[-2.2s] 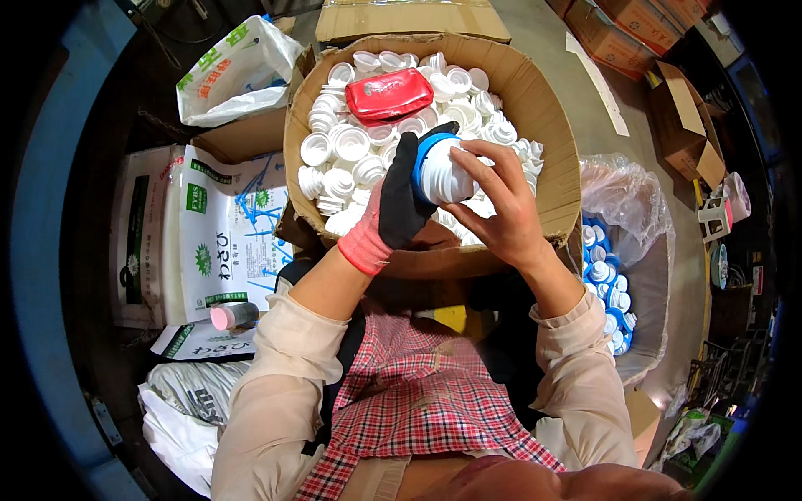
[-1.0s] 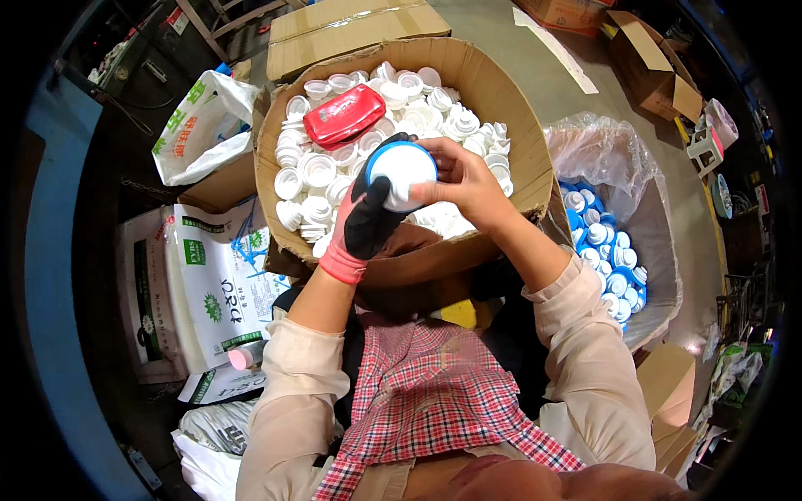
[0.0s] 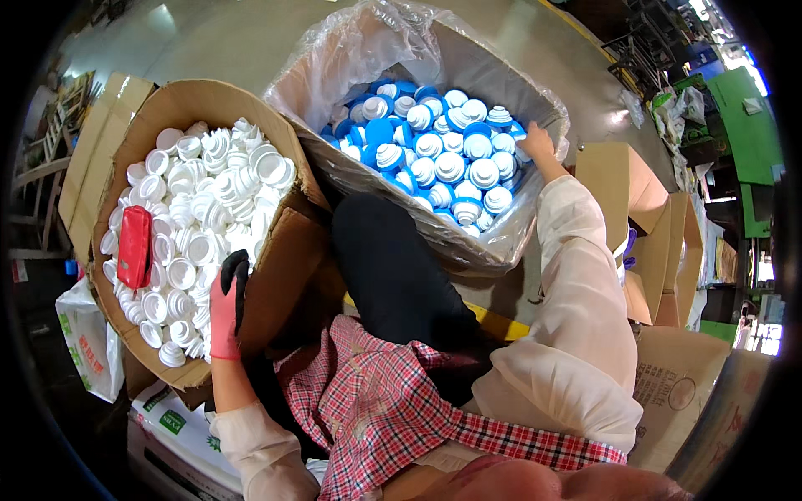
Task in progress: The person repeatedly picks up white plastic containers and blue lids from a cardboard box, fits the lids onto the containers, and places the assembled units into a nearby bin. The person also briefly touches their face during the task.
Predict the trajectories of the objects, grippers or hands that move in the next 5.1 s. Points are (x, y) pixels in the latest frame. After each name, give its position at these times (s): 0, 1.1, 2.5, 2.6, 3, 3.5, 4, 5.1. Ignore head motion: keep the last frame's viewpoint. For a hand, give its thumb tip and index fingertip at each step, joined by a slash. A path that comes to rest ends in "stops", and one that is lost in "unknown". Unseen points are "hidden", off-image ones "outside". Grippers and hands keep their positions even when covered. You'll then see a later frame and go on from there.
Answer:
round blue plastic lid: hidden (242, 424) hidden hidden (154, 353) (164, 324) (187, 319) (194, 272)
round blue plastic lid: hidden hidden (192, 329) (190, 333) (151, 351) (194, 349) hidden hidden
brown cloth: (238, 308) (238, 308) (238, 308) (238, 308) (242, 316) (165, 315) (185, 321) (203, 265)
left hand: (240, 267)/(242, 256) (170, 425)/(166, 418) (195, 330)/(180, 339) (192, 333)/(179, 345) (156, 372)/(132, 353) (174, 328)/(147, 313) (197, 315)/(172, 300) (237, 300)/(213, 281)
right hand: (519, 144)/(532, 127) (242, 323)/(209, 323) (255, 338)/(238, 332) (255, 338)/(237, 332) (252, 304)/(239, 289) (168, 307)/(154, 296) (200, 319)/(184, 322) (192, 252)/(188, 237)

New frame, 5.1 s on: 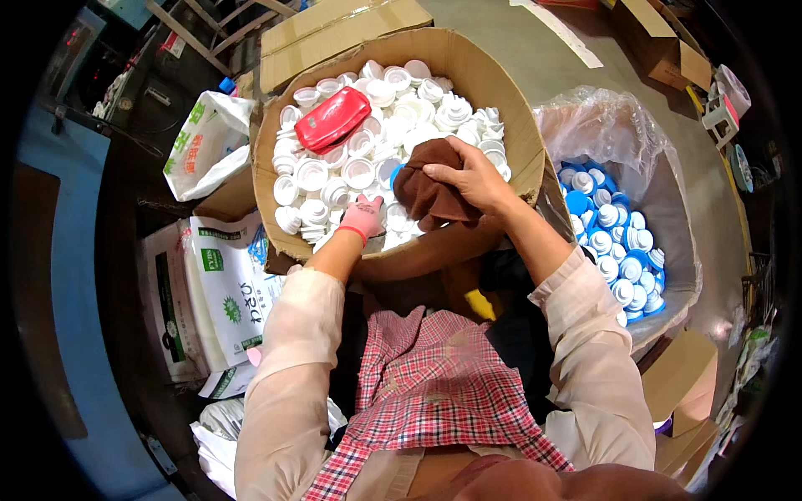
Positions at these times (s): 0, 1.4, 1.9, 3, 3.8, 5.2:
round blue plastic lid: hidden hidden (311, 170) (340, 176) (348, 169) (349, 178)
white ribbed plastic container: hidden hidden hidden (395, 154) (399, 156) (364, 188)
brown cloth: (435, 185) (370, 184) (382, 231) stops
left hand: (384, 230)/(375, 199) (383, 186)/(383, 174) (276, 161)/(308, 141) (300, 157)/(356, 147) (299, 154)/(352, 129) (358, 198)/(361, 142)
right hand: (429, 169)/(428, 155) (386, 204)/(371, 188) (386, 200)/(402, 193) (416, 156)/(427, 147) (403, 193)/(395, 121) (375, 194)/(369, 156)

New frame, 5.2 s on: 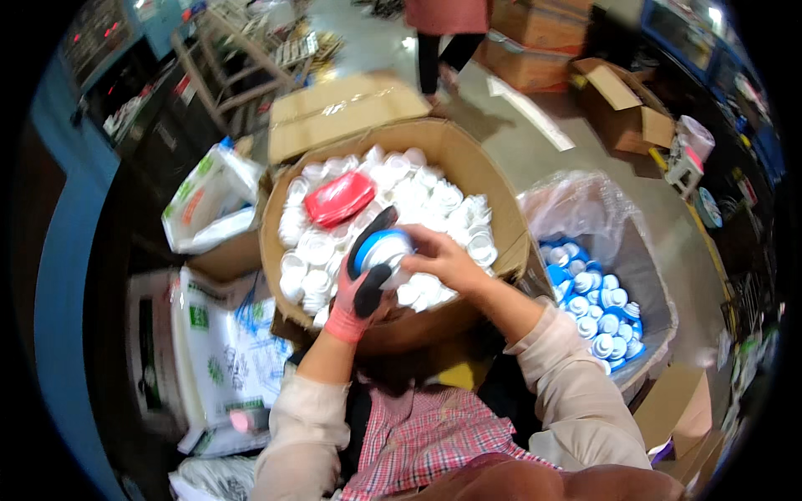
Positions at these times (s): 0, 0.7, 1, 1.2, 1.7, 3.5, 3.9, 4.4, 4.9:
round blue plastic lid: (400, 261) (400, 261) (400, 261) (400, 261) (400, 261) (400, 261) (364, 237) (346, 238) (381, 256)
round blue plastic lid: (377, 249) (399, 230) (399, 232) (395, 227) (407, 241) hidden hidden hidden hidden
white ribbed plastic container: (390, 259) (405, 244) (403, 245) (394, 235) (411, 250) hidden hidden hidden hidden
left hand: (389, 266)/(387, 219) (382, 258)/(371, 227) (378, 255)/(374, 234) (372, 237)/(380, 236) (394, 248)/(390, 230) (351, 222)/(362, 216) (309, 222)/(343, 220) (304, 216)/(346, 198) (348, 219)/(398, 225)
right hand: (401, 264)/(391, 233) (413, 235)/(410, 224) (411, 236)/(410, 227) (424, 221)/(409, 217) (424, 236)/(418, 233) (419, 255)/(428, 254) (385, 231)/(386, 217) (442, 296)/(436, 288) (418, 268)/(409, 224)

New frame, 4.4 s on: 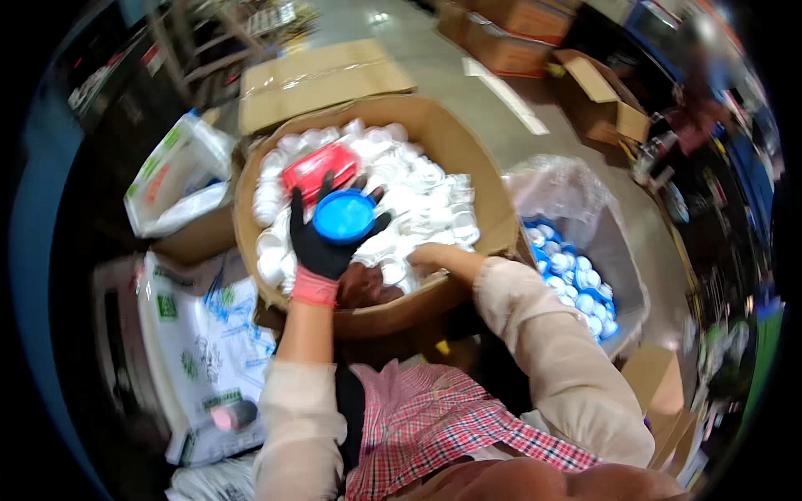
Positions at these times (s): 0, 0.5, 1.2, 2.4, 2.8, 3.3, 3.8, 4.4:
round blue plastic lid: (343, 215) (377, 235) (385, 210) (386, 222) (386, 223) (394, 218) (567, 240) (544, 308)
white ribbed plastic container: hidden (419, 229) (464, 213) (404, 231) (406, 231) (402, 232) (572, 252) (546, 312)
left hand: (295, 191)/(341, 171) (345, 194)/(397, 201) (335, 182)/(392, 174) (376, 218)/(391, 187) (413, 241)/(398, 192) (387, 249)/(381, 216) (414, 236)/(417, 213) (393, 247)/(394, 236)
right hand: (425, 275)/(418, 267) (417, 247)/(409, 201) (476, 240)/(461, 187) (409, 260)/(415, 211) (411, 264)/(418, 208) (417, 253)/(414, 213) (566, 265)/(580, 245) (544, 313)/(557, 306)

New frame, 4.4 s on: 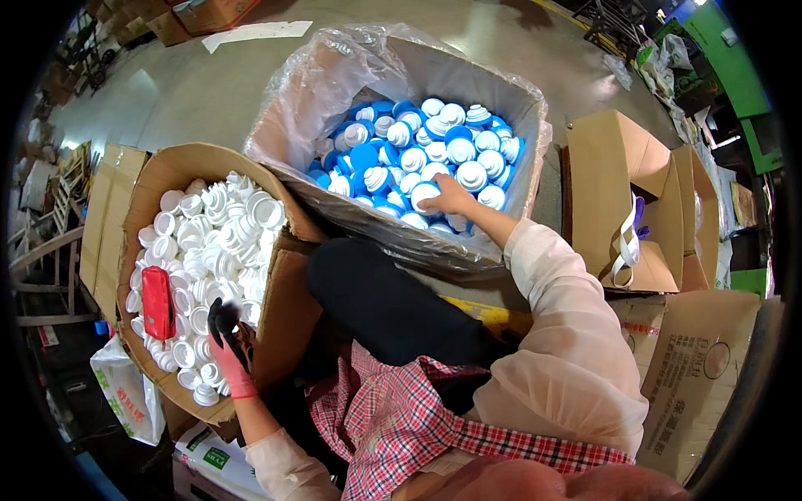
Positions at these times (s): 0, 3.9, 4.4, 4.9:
left hand: (219, 320)/(218, 302) (254, 341)/(245, 333) stops

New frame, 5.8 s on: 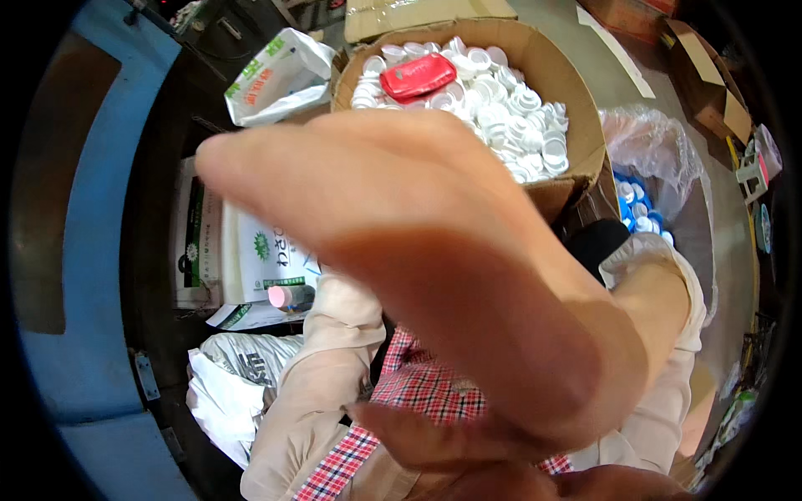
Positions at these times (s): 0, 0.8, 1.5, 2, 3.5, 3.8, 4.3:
brown cloth: (415, 174) (415, 174) (415, 174) (428, 186) (482, 114) (518, 145) (536, 132)
round blue plastic lid: hidden (339, 224) (341, 199) (336, 147) (476, 103) (500, 150) (480, 169)
round blue plastic lid: (329, 176) (329, 176) (343, 174) (326, 117) (482, 161) hidden hidden
left hand: (433, 163)/(428, 147) (346, 233)/(326, 213) (364, 196)/(351, 177) (346, 163)/(321, 134) (445, 87)/(486, 98) (497, 126)/(514, 133) (450, 135)/(442, 127)
right hand: (313, 328)/(212, 254) (494, 216)/(494, 194) (490, 219)/(493, 198) (459, 203)/(455, 190) (477, 131)/(478, 119) (510, 120)/(506, 112) (536, 111)/(539, 106)

